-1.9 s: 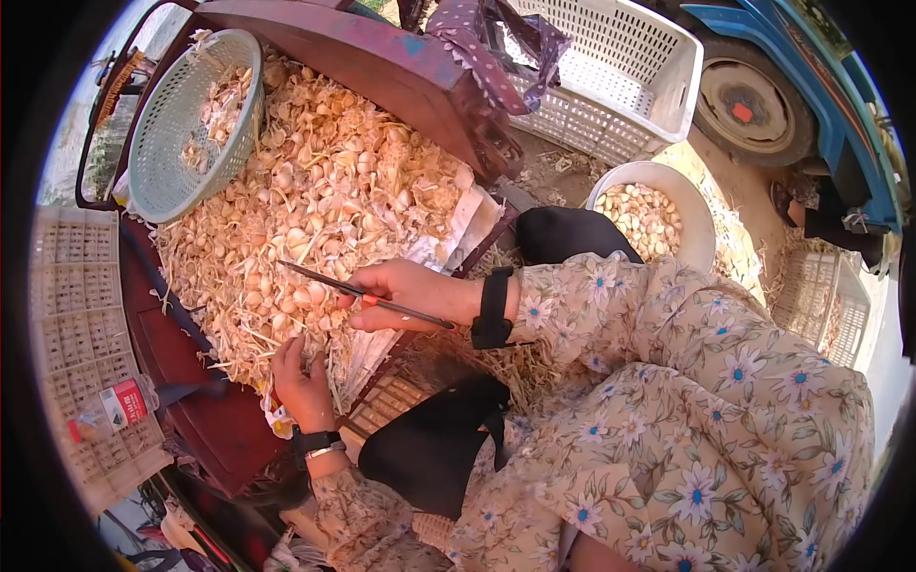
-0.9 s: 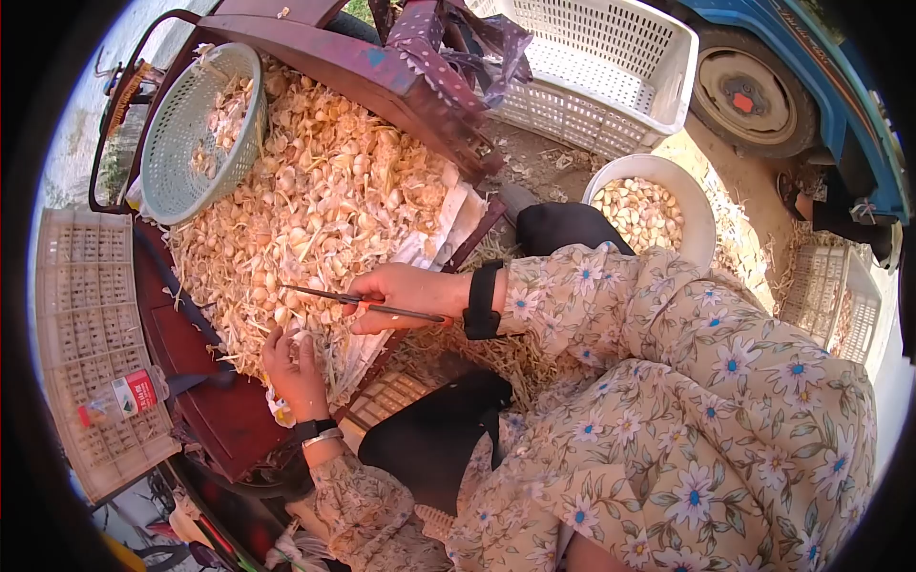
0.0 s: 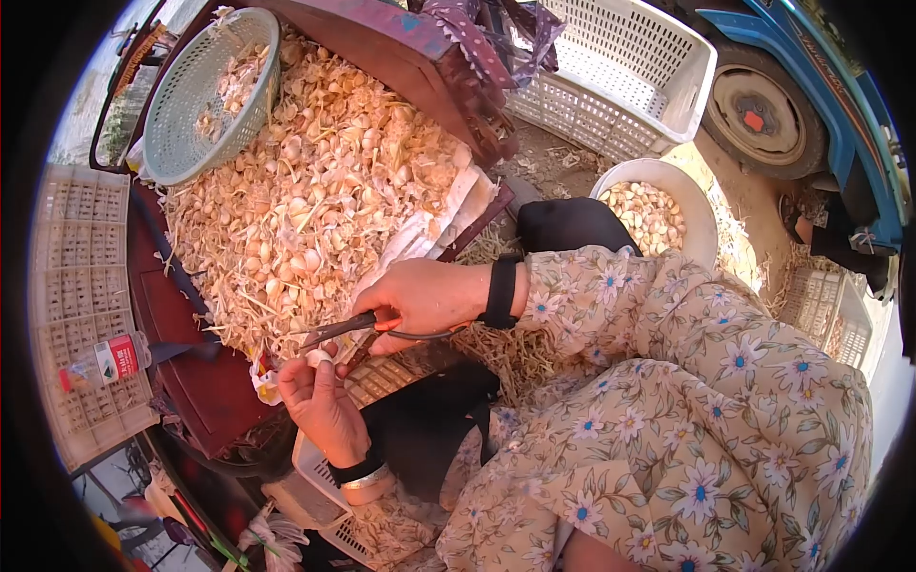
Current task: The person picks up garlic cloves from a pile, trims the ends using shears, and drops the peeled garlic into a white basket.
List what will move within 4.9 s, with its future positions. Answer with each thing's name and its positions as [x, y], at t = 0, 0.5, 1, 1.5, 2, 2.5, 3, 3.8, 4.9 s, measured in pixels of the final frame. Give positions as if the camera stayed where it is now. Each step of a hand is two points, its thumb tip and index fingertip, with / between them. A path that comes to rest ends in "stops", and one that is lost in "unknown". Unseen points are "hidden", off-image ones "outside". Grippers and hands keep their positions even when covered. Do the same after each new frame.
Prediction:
orange-handled shears: [375, 319] [383, 336] [383, 338] [374, 293] [370, 285] [370, 287] [370, 295] [370, 265] [384, 267]
garlic clove: [318, 357] [336, 382] [345, 391] [328, 460] hidden hidden hidden hidden hidden
round garlic clove: hidden hidden hidden hidden hidden [301, 325] [291, 330] [288, 234] hidden
left hand: [320, 363]/[302, 352] [354, 381]/[307, 353] [355, 394]/[316, 373] [337, 459]/[327, 468] [325, 440]/[310, 423] [302, 329]/[293, 310] [275, 332]/[273, 322] [266, 237]/[271, 215] [305, 325]/[298, 324]
right hand: [386, 354]/[371, 323] [404, 354]/[378, 329] [390, 364]/[377, 336] [359, 321]/[361, 305] [355, 312]/[355, 298] [359, 316]/[358, 298] [365, 329]/[365, 305] [357, 289]/[361, 289] [363, 284]/[369, 286]

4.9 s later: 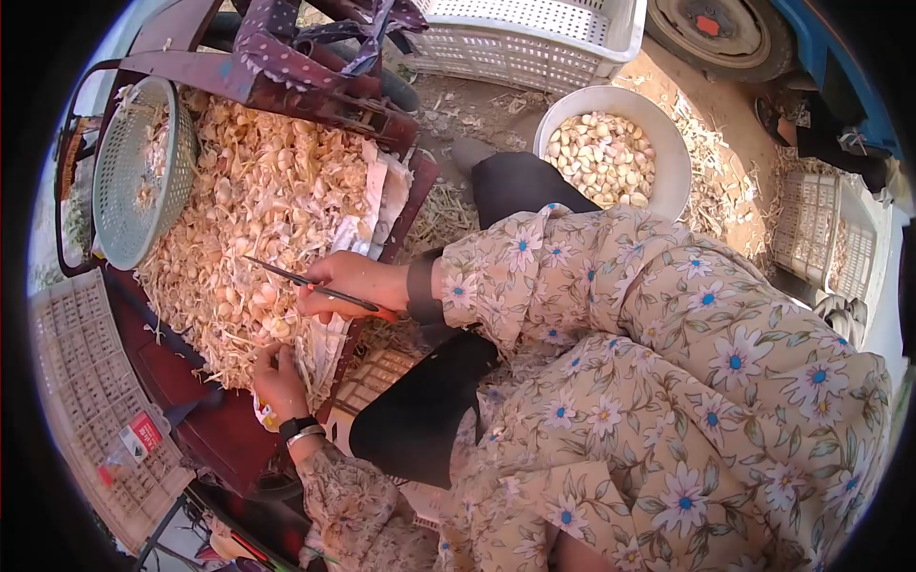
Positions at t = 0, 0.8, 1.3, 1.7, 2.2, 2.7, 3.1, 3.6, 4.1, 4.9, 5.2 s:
orange-handled shears: [318, 287] [318, 311] [320, 340] [334, 356] [407, 401] [429, 391] [474, 388] [487, 397] [452, 412] [457, 403] [438, 450]
garlic clove with dry stem: hidden [278, 332] [326, 368] [352, 381] [390, 391] [428, 400] [416, 408] [433, 412] [443, 431] [445, 431] [420, 455]
small garlic clove piece: hidden hidden hidden hidden hidden hidden hidden hidden hidden [462, 430] [447, 468]
left hand: [282, 346]/[277, 346] [285, 333]/[270, 323] [328, 376]/[317, 363] [342, 388]/[342, 374] [409, 397]/[413, 385] [423, 407]/[420, 387] [413, 419]/[405, 401] [430, 419]/[421, 404] [436, 429]/[427, 413] [437, 432]/[433, 419] [408, 457]/[409, 454]
right hand: [301, 311]/[311, 307] [316, 340]/[317, 319] [333, 391]/[311, 349] [359, 400]/[328, 367] [425, 407]/[395, 393] [441, 415]/[413, 389] [486, 409]/[463, 384] [496, 417]/[491, 389] [465, 453]/[445, 410] [474, 443]/[440, 412] [459, 473]/[423, 458]

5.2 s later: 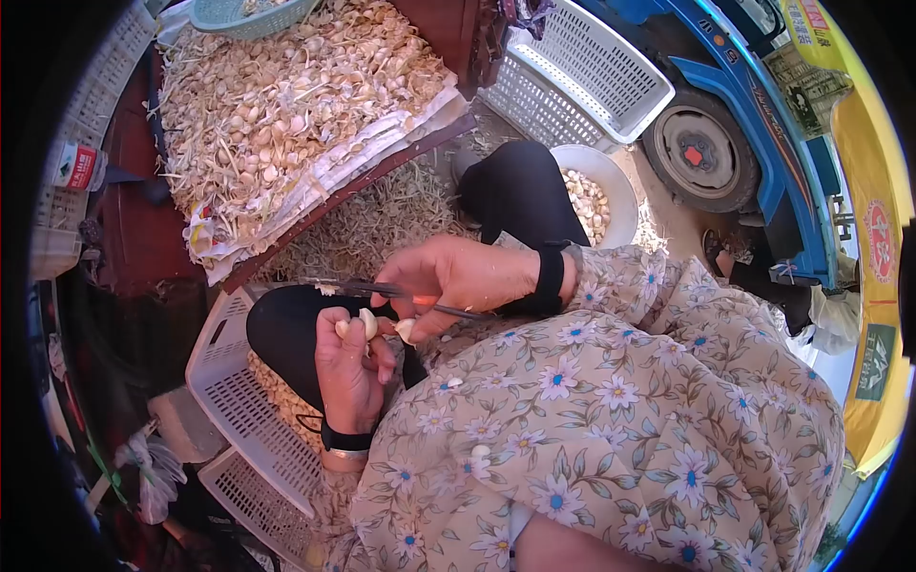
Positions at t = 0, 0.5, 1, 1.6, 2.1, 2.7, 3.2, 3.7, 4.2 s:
orange-handled shears: [409, 296] [235, 367] [442, 183] [443, 212] [389, 175] [428, 217] [416, 242] [461, 242] [456, 280]
garlic clove: hidden hidden hidden hidden [342, 185] [416, 250] [403, 268] [391, 287] [379, 294]
left hand: [351, 316]/[348, 322] [232, 424]/[234, 419] [251, 191]/[246, 181] [254, 167]/[252, 162] [351, 188]/[321, 173] [433, 248]/[412, 243] [391, 276]/[390, 260] [392, 293]/[380, 273] [386, 304]/[358, 280]
right hand: [418, 342]/[381, 308] [263, 410]/[232, 370] [426, 181]/[427, 206] [434, 197]/[429, 211] [372, 187]/[373, 167] [414, 244]/[405, 210] [413, 278]/[393, 242] [469, 261]/[449, 230] [459, 304]/[446, 261]

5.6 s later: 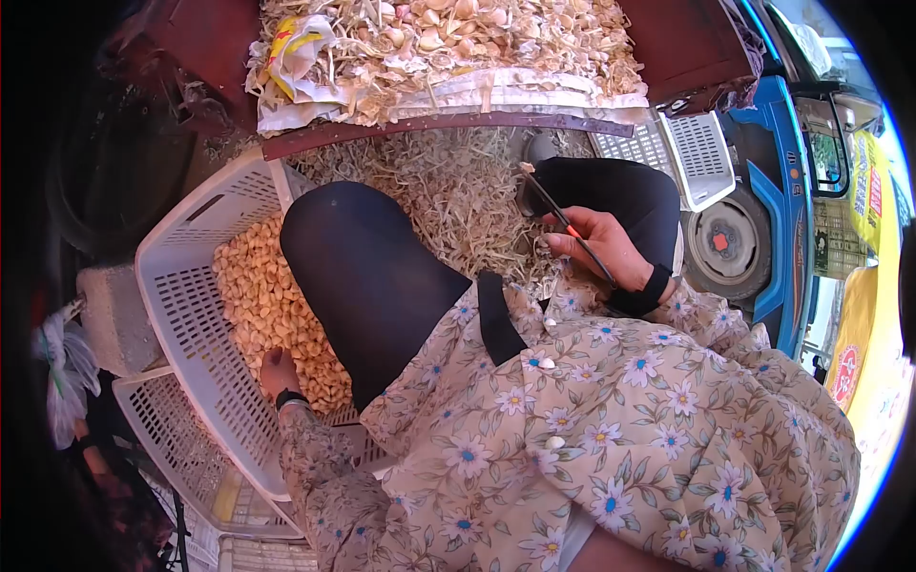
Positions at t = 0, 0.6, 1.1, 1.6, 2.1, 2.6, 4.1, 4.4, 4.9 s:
orange-handled shears: [570, 229] [562, 226] [556, 232] [554, 230] [561, 230] [561, 233] [554, 240] [563, 239] [622, 245]
handful of peeled garlic cloves: hidden hidden hidden hidden hidden hidden [278, 323] [260, 384] [431, 300]
left hand: [286, 348]/[278, 348] [298, 319]/[291, 320] [302, 294]/[296, 292] [268, 316]/[262, 314] [272, 312]/[263, 317] [267, 286]/[264, 291] [266, 315]/[263, 309] [249, 387]/[243, 365] [228, 299]/[249, 322]
right hand: [549, 241]/[547, 226] [540, 239]/[541, 227] [539, 245]/[537, 229] [534, 243]/[533, 230] [540, 242]/[539, 230] [537, 242]/[538, 230] [534, 257]/[532, 240] [541, 254]/[538, 236] [614, 273]/[609, 238]

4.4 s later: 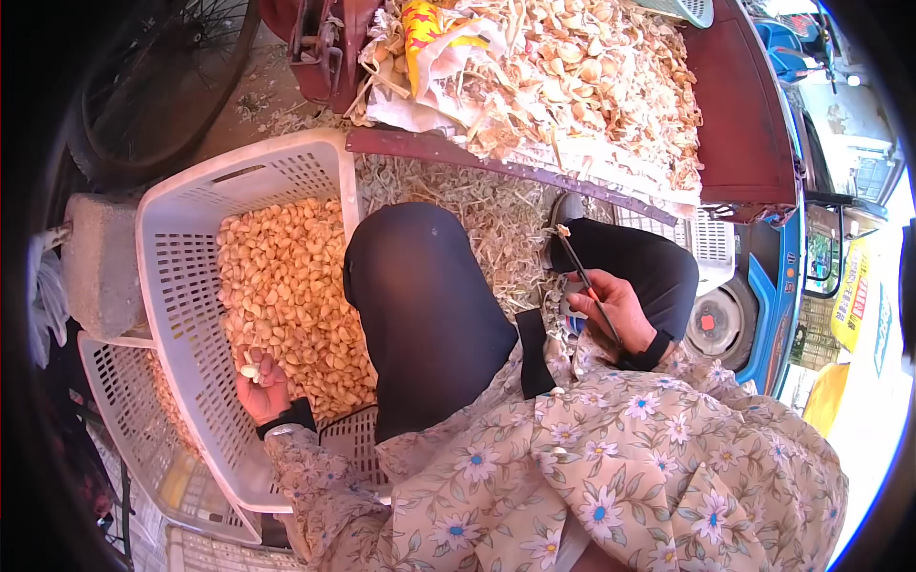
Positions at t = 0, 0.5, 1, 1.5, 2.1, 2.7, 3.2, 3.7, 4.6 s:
orange-handled shears: [591, 290] [643, 302] [701, 341] [694, 300] [665, 317] hidden hidden hidden [651, 237]
handful of peeled garlic cloves: [255, 370] [472, 322] [699, 257] hidden hidden hidden hidden hidden hidden
left hand: [242, 370]/[241, 345] [318, 263]/[342, 292] [719, 238]/[707, 244] [717, 242]/[706, 233] unknown
right hand: [571, 299]/[569, 284] [637, 323]/[634, 294] [699, 349]/[703, 320] [703, 309]/[678, 296] [672, 333]/[644, 312] unknown

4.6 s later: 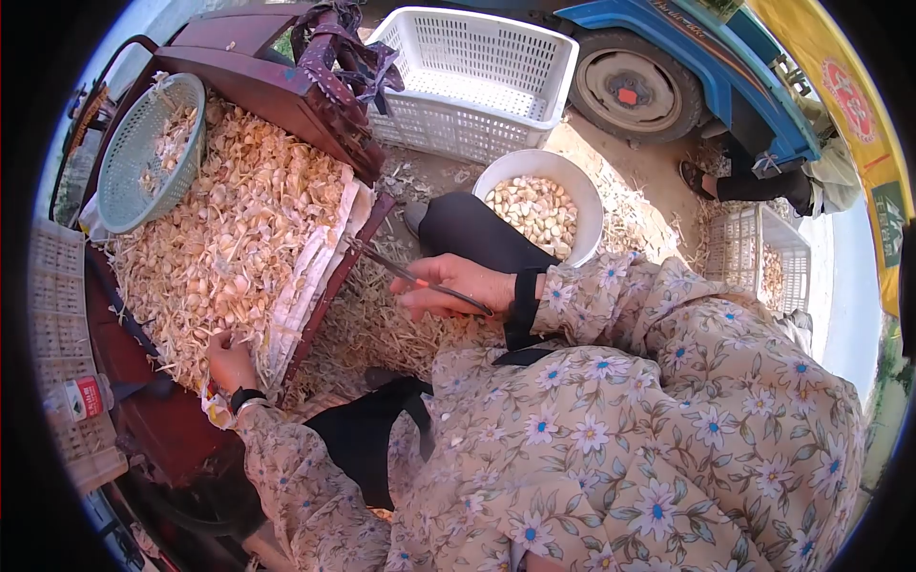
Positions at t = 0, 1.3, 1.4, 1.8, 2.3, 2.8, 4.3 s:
orange-handled shears: [415, 280] [384, 327] [388, 340] [413, 357] [553, 202] [405, 246] [386, 328]
left hand: [236, 335]/[228, 335] [348, 372]/[351, 353] [357, 371]/[362, 355] [385, 365]/[387, 361] [365, 370]/[365, 373] [242, 329]/[244, 333] [328, 354]/[315, 355]
right hand: [404, 300]/[401, 297] [378, 371]/[348, 335] [388, 380]/[356, 344] [414, 377]/[403, 346] [543, 216]/[542, 193] [407, 263]/[396, 236] [396, 350]/[376, 316]

